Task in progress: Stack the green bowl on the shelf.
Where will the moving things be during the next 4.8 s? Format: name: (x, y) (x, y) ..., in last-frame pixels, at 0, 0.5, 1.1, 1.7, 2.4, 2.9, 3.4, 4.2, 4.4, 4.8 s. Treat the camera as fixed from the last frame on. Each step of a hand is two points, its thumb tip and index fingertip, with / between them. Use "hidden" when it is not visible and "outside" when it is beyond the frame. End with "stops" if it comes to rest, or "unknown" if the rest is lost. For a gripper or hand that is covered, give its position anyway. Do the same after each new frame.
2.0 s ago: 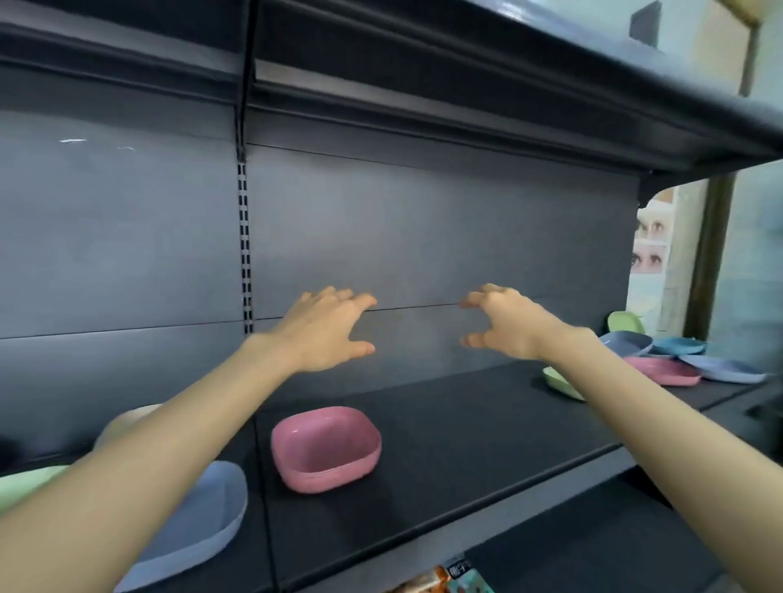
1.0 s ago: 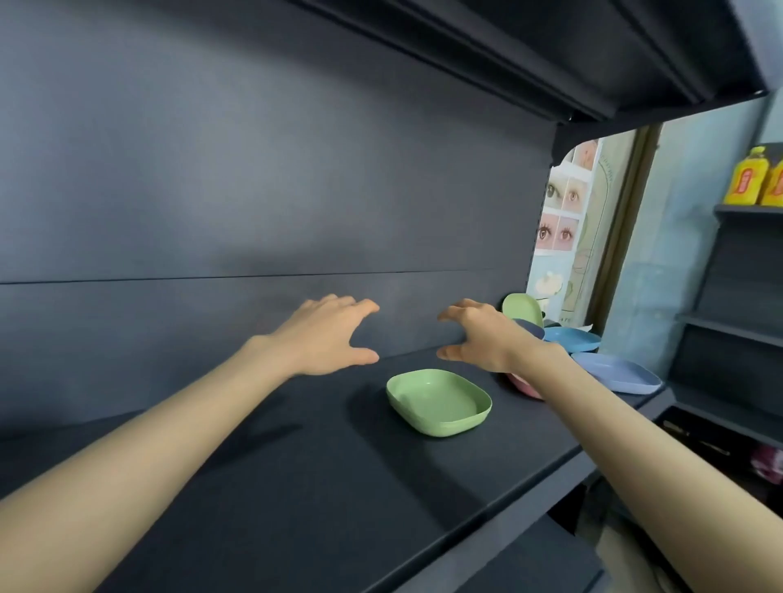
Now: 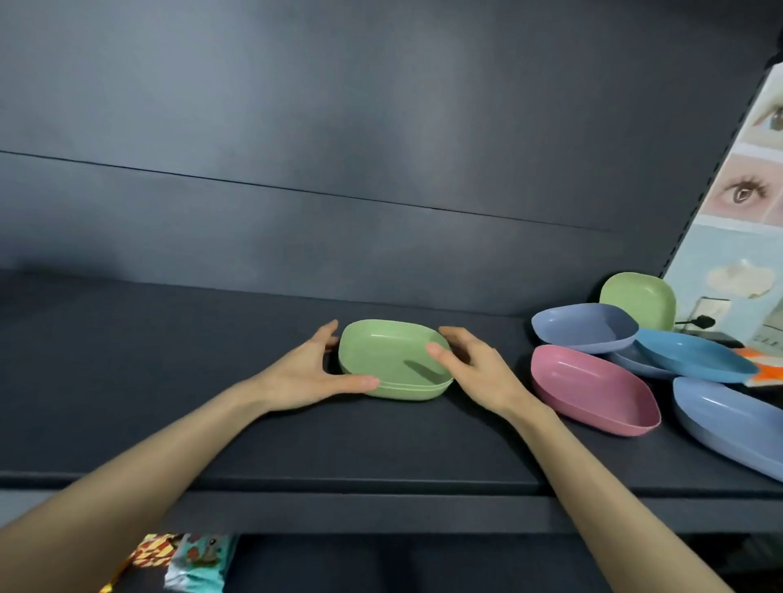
large green bowl: (395, 358) (391, 343) (166, 273) outside outside outside outside outside outside outside
left hand: (383, 384)/(341, 316) (382, 380)/(360, 322) (77, 310)/(42, 243) unknown
right hand: (427, 345)/(434, 330) (422, 346)/(430, 320) (194, 273)/(231, 229) outside outside outside outside outside outside outside

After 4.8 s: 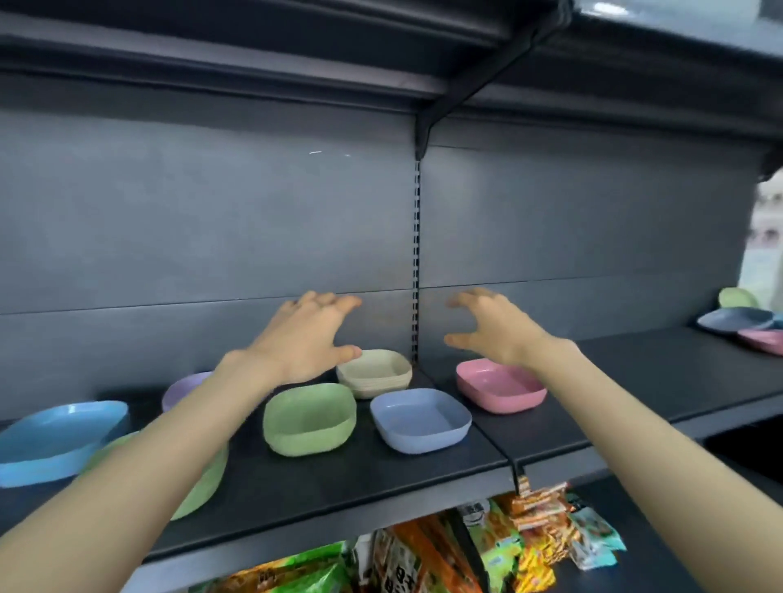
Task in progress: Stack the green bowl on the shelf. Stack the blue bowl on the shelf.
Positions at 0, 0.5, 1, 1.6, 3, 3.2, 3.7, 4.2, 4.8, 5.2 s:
periwinkle blue bowl: (735, 319) (735, 319) (735, 319) (735, 319) (730, 317) (731, 307) outside outside outside outside
left hand: (368, 342)/(363, 286) (599, 338)/(585, 294) (660, 315)/(649, 283) (704, 304)/(694, 282) (741, 322)/(719, 316) (742, 313)/(718, 302) outside outside outside outside
right hand: (443, 335)/(448, 299) (663, 339)/(657, 305) (707, 313)/(700, 287) (743, 302)/(738, 284) (759, 318)/(744, 305) (762, 308)/(748, 297) outside outside outside outside

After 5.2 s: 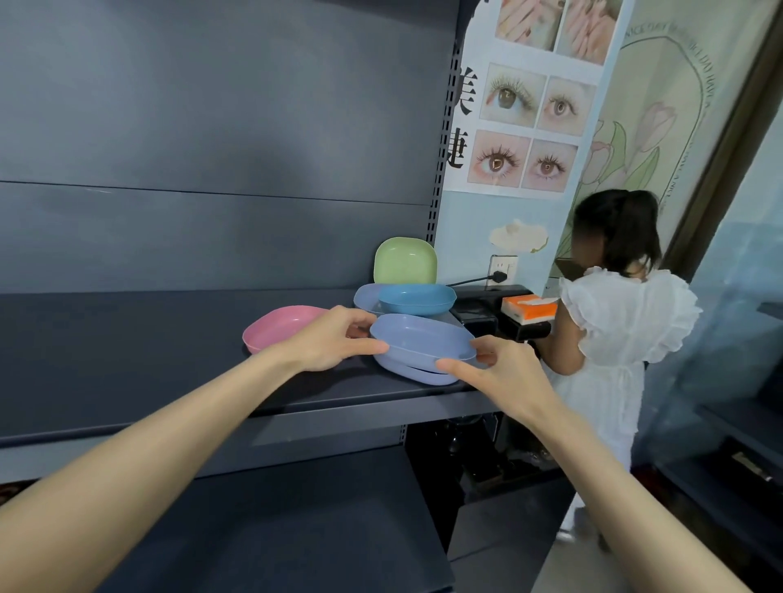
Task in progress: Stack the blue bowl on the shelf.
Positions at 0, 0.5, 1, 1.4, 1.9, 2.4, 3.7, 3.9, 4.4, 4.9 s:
bright blue bowl: (416, 298) (416, 298) (415, 299) (411, 300) (361, 247) outside hidden hidden hidden hidden
left hand: (383, 348)/(389, 336) (384, 347)/(362, 346) (390, 303)/(383, 277) (400, 310)/(385, 294) (345, 254)/(326, 233) outside unknown
right hand: (437, 359)/(467, 334) (440, 373)/(463, 342) (448, 306)/(449, 286) (441, 313)/(442, 294) (395, 259)/(395, 250) outside/(5, 251) unknown

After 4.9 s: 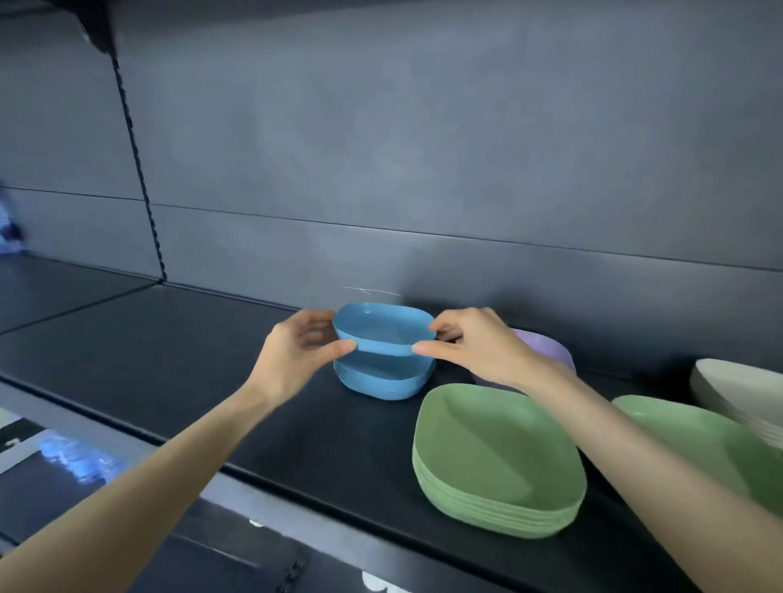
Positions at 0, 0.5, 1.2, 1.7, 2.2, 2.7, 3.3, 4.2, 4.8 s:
bright blue bowl: (384, 328) (354, 344) (351, 334) (351, 334) hidden hidden hidden hidden hidden
left hand: (353, 344)/(341, 319) (344, 363)/(343, 336) (364, 329)/(371, 291) (717, 318)/(743, 220) unknown
right hand: (412, 349)/(433, 339) (397, 369)/(429, 369) (438, 346)/(461, 316) outside unknown

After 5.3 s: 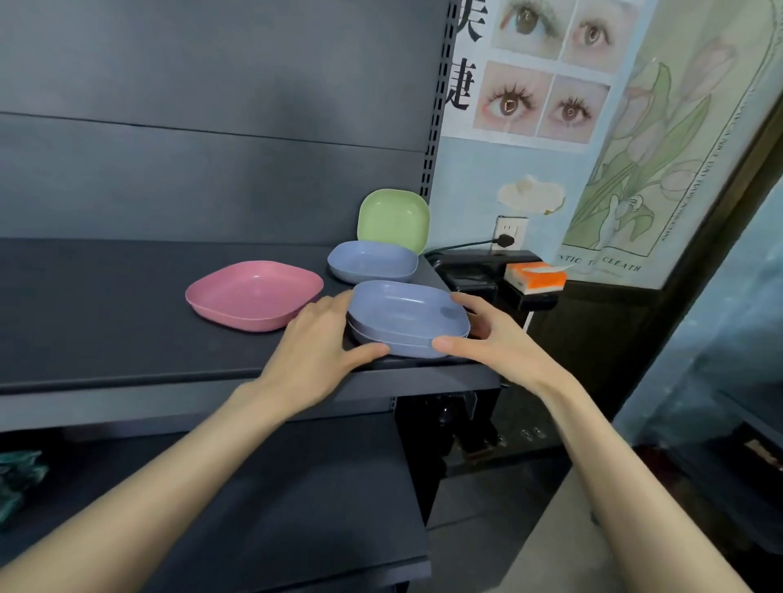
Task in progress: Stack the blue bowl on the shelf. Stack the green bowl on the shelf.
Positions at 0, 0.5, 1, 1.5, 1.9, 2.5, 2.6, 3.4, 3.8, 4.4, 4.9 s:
periwinkle blue bowl: (407, 312) (407, 310) (383, 247) (372, 245) (374, 254) (368, 257) (368, 257) (368, 257) (368, 257) (368, 257) hidden
periwinkle blue bowl: (407, 347) (408, 347) (386, 280) (367, 262) (365, 273) (367, 274) (367, 274) (367, 274) (367, 274) hidden hidden
small green bowl: (393, 220) (393, 220) (393, 220) (393, 220) (393, 220) (393, 220) (393, 220) (387, 193) (308, 137) outside hidden
left hand: (390, 340)/(374, 293) (385, 345)/(366, 299) (360, 282)/(339, 228) (342, 265)/(330, 241) (339, 271)/(335, 251) (347, 232)/(339, 220) (351, 223)/(343, 206) (355, 186)/(355, 186) (260, 128)/(264, 116) outside unknown
right hand: (430, 342)/(437, 295) (436, 344)/(444, 299) (415, 274)/(423, 239) (384, 257)/(395, 239) (383, 270)/(396, 248) (397, 242)/(414, 226) (406, 231)/(420, 209) (414, 185)/(412, 181) (350, 130)/(345, 105) outside unknown

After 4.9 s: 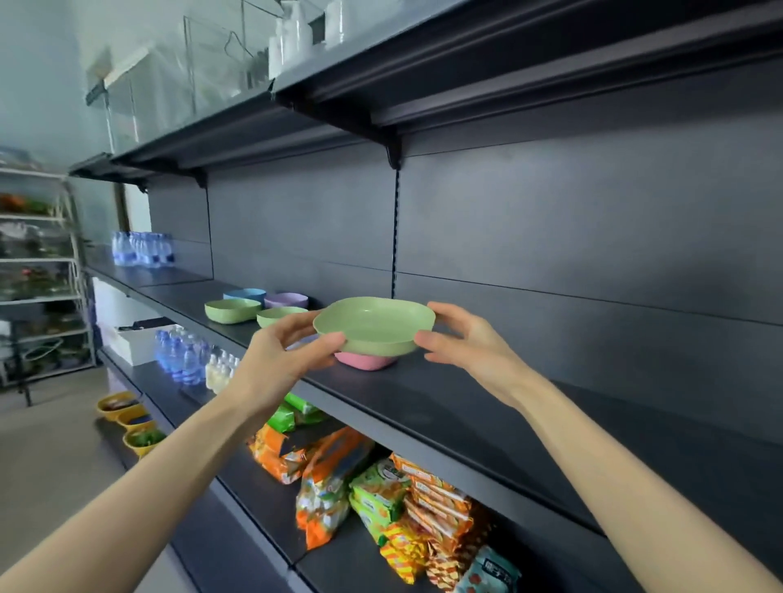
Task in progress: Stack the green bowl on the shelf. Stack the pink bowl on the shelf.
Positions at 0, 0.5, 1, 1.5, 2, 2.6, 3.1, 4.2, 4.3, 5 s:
small green bowl: (374, 325) (280, 286) (241, 275) (260, 289) (267, 302) (265, 307) (263, 306) hidden hidden hidden
left hand: (343, 336)/(339, 313) (266, 295)/(261, 282) (228, 281)/(229, 273) (253, 301)/(258, 292) (261, 313)/(269, 304) (258, 314)/(269, 312) (262, 297)/(274, 283) (461, 359)/(498, 310) (504, 365)/(541, 314) outside
right hand: (409, 334)/(418, 303) (305, 293)/(320, 276) (266, 289)/(267, 275) (276, 301)/(283, 290) (271, 312)/(297, 305) (276, 318)/(301, 313) (293, 300)/(313, 289) (562, 424)/(630, 374) (622, 435)/(694, 387) outside

